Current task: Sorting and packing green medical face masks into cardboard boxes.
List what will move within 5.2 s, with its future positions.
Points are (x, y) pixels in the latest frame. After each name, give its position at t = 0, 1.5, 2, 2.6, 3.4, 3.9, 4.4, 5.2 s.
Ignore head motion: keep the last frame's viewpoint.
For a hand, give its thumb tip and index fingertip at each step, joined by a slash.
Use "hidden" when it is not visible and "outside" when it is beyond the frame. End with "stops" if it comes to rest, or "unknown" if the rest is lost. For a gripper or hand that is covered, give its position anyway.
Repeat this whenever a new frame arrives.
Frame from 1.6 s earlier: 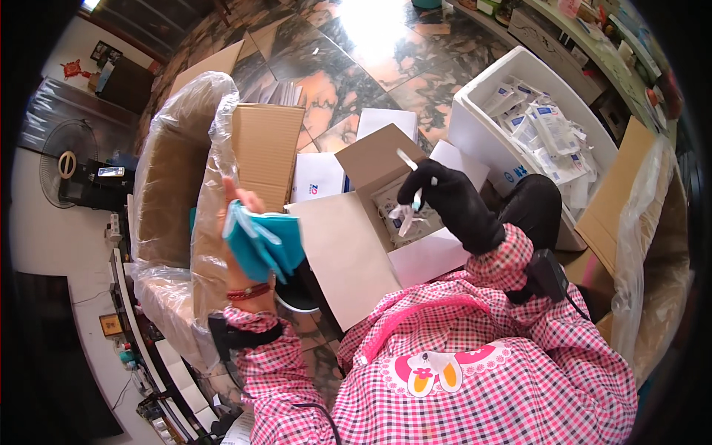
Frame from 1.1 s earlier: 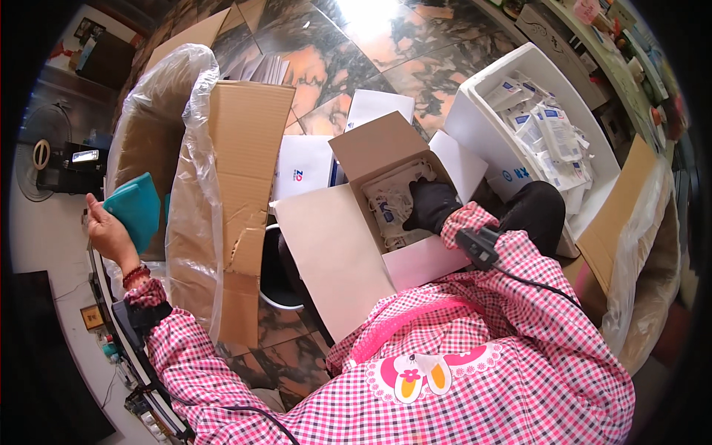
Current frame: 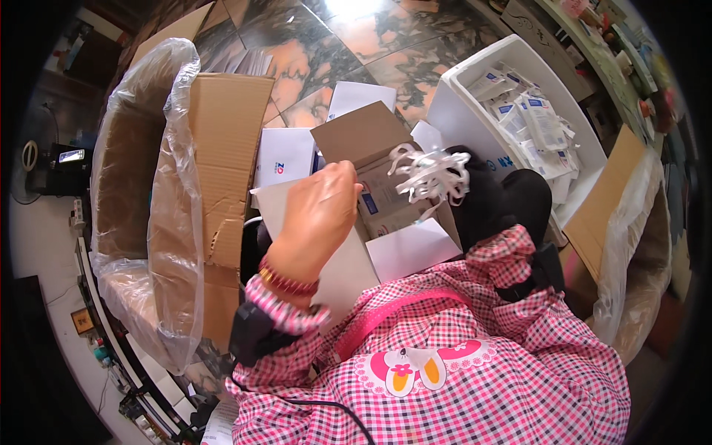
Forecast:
small open cardboard box: (384, 204) (384, 204) (384, 204) (404, 183) stops
white printed mask packets: (384, 198) (416, 204) (405, 201) (442, 176) (407, 201) (408, 207) (411, 212) (413, 239)
left hand: (359, 187)/(351, 179) (388, 216)/(389, 201) (380, 217)/(361, 193) (402, 238)/(402, 229) (386, 212)/(377, 192) (397, 208)/(390, 197) (409, 201)/(403, 201) (394, 183)/(388, 186)
right hand: (433, 178)/(432, 160) (473, 218)/(471, 194) (429, 214)/(432, 196) (455, 189)/(459, 181) (435, 213)/(429, 197) (433, 214)/(427, 196) (407, 215)/(410, 204) (420, 235)/(420, 232)

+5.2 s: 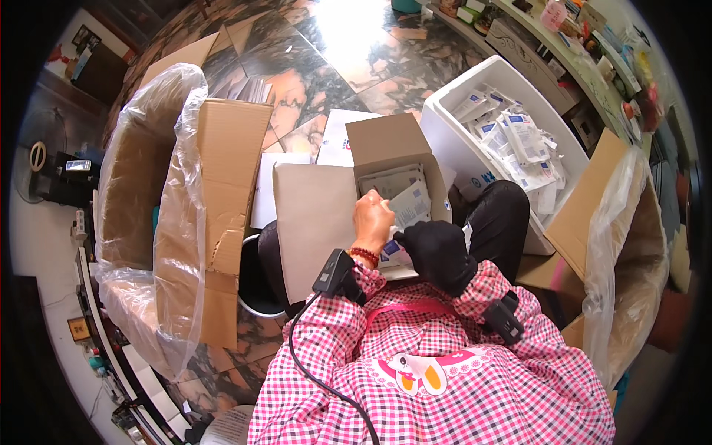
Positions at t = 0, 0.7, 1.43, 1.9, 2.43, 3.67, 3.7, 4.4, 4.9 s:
white printed mask packets: (400, 251) (410, 244) (412, 212) (415, 214) (420, 218) (488, 118) stops
white printed mask packets: hidden hidden hidden hidden hidden (386, 203) (386, 203) (399, 235) (412, 222)
left hand: (383, 201)/(378, 204) (402, 230)/(406, 217) (383, 215)/(383, 198) (388, 213)/(394, 203) (386, 214)/(391, 204) (397, 257)/(402, 240) (398, 254)/(401, 236) (386, 194)/(382, 202) (362, 198)/(354, 202)
right hand: (404, 244)/(405, 241) (427, 214)/(426, 209) (441, 189)/(444, 174) (451, 185)/(454, 181) (452, 185)/(459, 182) (390, 222)/(381, 210) (392, 222)/(385, 211) (391, 210)/(393, 205) (416, 202)/(417, 198)

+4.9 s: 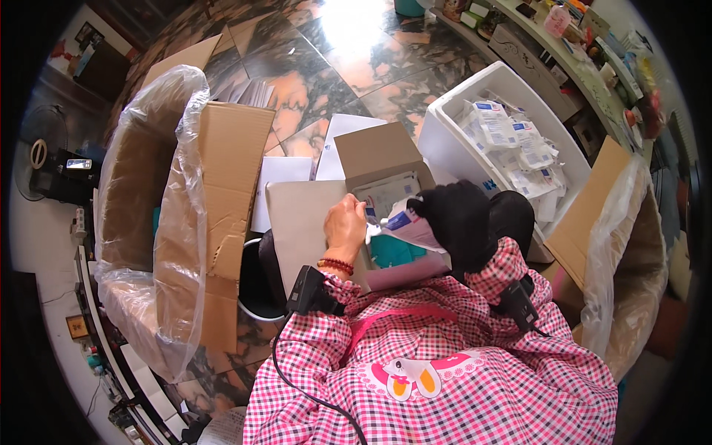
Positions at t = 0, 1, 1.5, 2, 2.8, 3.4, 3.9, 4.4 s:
white printed mask packets: (416, 228) (470, 202) (524, 167) stops
white printed mask packets: hidden hidden (396, 200) hidden hidden (395, 204) (398, 215) (402, 208)
teal folded face masks: hidden (367, 169) (407, 236) (402, 241) stops
left hand: (366, 203)/(359, 206) (363, 188)/(361, 184) (394, 236)/(388, 220) (377, 200)/(376, 184) (371, 201)/(365, 193) (376, 202)/(360, 193) (393, 221)/(376, 204) (397, 214)/(388, 195)
right hand: (421, 209)/(422, 206) (497, 168)/(494, 156) (525, 146)/(535, 132) (414, 199)/(415, 178) (415, 201)/(415, 185) (411, 208)/(410, 196) (411, 215)/(411, 205) (416, 215)/(423, 205)

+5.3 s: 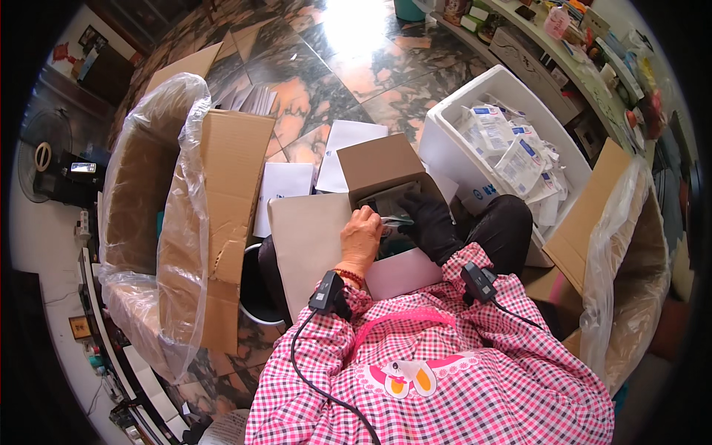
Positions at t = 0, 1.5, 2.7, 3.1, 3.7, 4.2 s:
white printed mask packets: (395, 220) (402, 254) (433, 251) (416, 221) (405, 210) (445, 199)
left hand: (381, 224)/(378, 221) (397, 200)/(388, 212) (415, 239)/(421, 221) (383, 212)/(395, 206) (361, 208)/(375, 199) (376, 211)/(372, 198)
right hand: (406, 224)/(404, 200) (399, 221)/(394, 216) (424, 211)/(429, 208) (437, 182)/(450, 159) (468, 193)/(457, 187) (495, 184)/(488, 174)

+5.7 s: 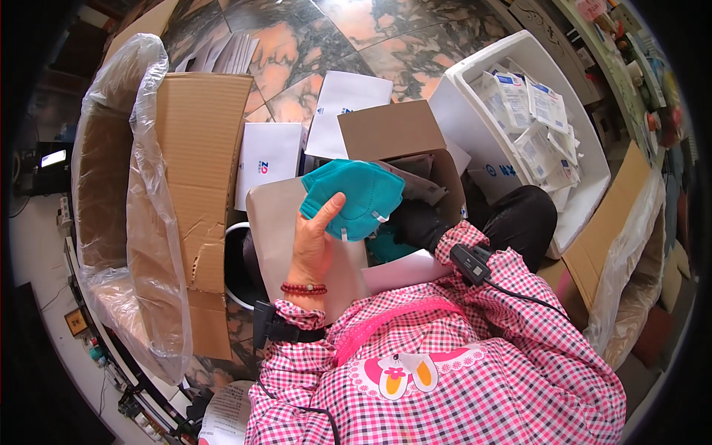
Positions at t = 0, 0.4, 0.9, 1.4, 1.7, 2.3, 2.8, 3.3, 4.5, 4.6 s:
teal folded face masks: (386, 245) (404, 212) (424, 170) (433, 172) (451, 193) hidden hidden hidden hidden hidden
teal folded face masks: (386, 245) (401, 211) (413, 172) (408, 177) (395, 208) hidden hidden hidden hidden hidden
teal folded face masks: (352, 198) (353, 192) (397, 217) (395, 224) (383, 234) (415, 250) (412, 245) (407, 239) stops
left hand: (339, 195)/(338, 178) (336, 193)/(338, 174) (370, 212)/(375, 194) (384, 232)/(381, 213) (376, 235)/(377, 223) (405, 248)/(401, 232) (408, 255)/(405, 231) (396, 257)/(391, 234) (391, 245)/(388, 219) (386, 238)/(382, 212)
right hand: (398, 240)/(389, 218) (405, 215)/(408, 203) (436, 192)/(433, 181) (455, 184)/(447, 176) (451, 190)/(454, 178) (420, 210)/(412, 193) (441, 220)/(429, 206) (456, 208)/(445, 190) (441, 228)/(430, 207) (444, 226)/(432, 207)

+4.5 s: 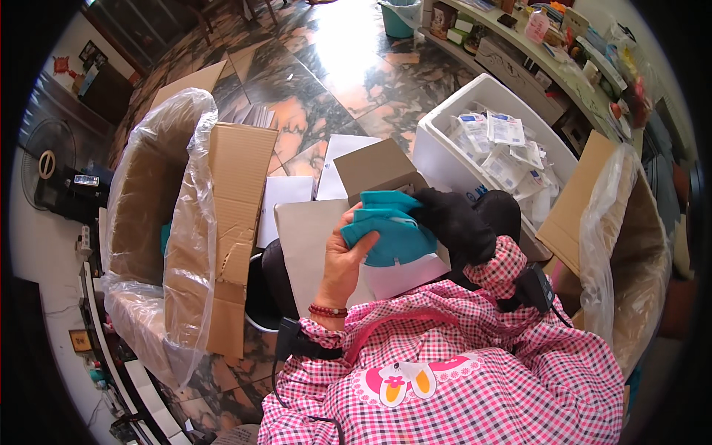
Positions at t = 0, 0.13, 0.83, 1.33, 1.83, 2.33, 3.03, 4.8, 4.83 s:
teal folded face masks: (390, 233) (389, 230) (392, 243) (409, 234) (393, 245) (398, 239) (439, 217) (420, 260) (414, 264)
left hand: (377, 233)/(373, 215) (372, 227)/(369, 211) (368, 222)/(369, 206) (401, 230)/(399, 221) (394, 214)/(377, 191) (377, 210)/(374, 207) (388, 240)/(385, 235) (394, 248)/(384, 246) (398, 251)/(392, 247)
right hand: (414, 219)/(404, 207) (416, 217)/(406, 207) (407, 218)/(407, 213) (416, 213)/(407, 202) (385, 242)/(390, 214) (395, 232)/(392, 217) (439, 216)/(435, 210) (432, 267)/(391, 206) (425, 268)/(387, 207)

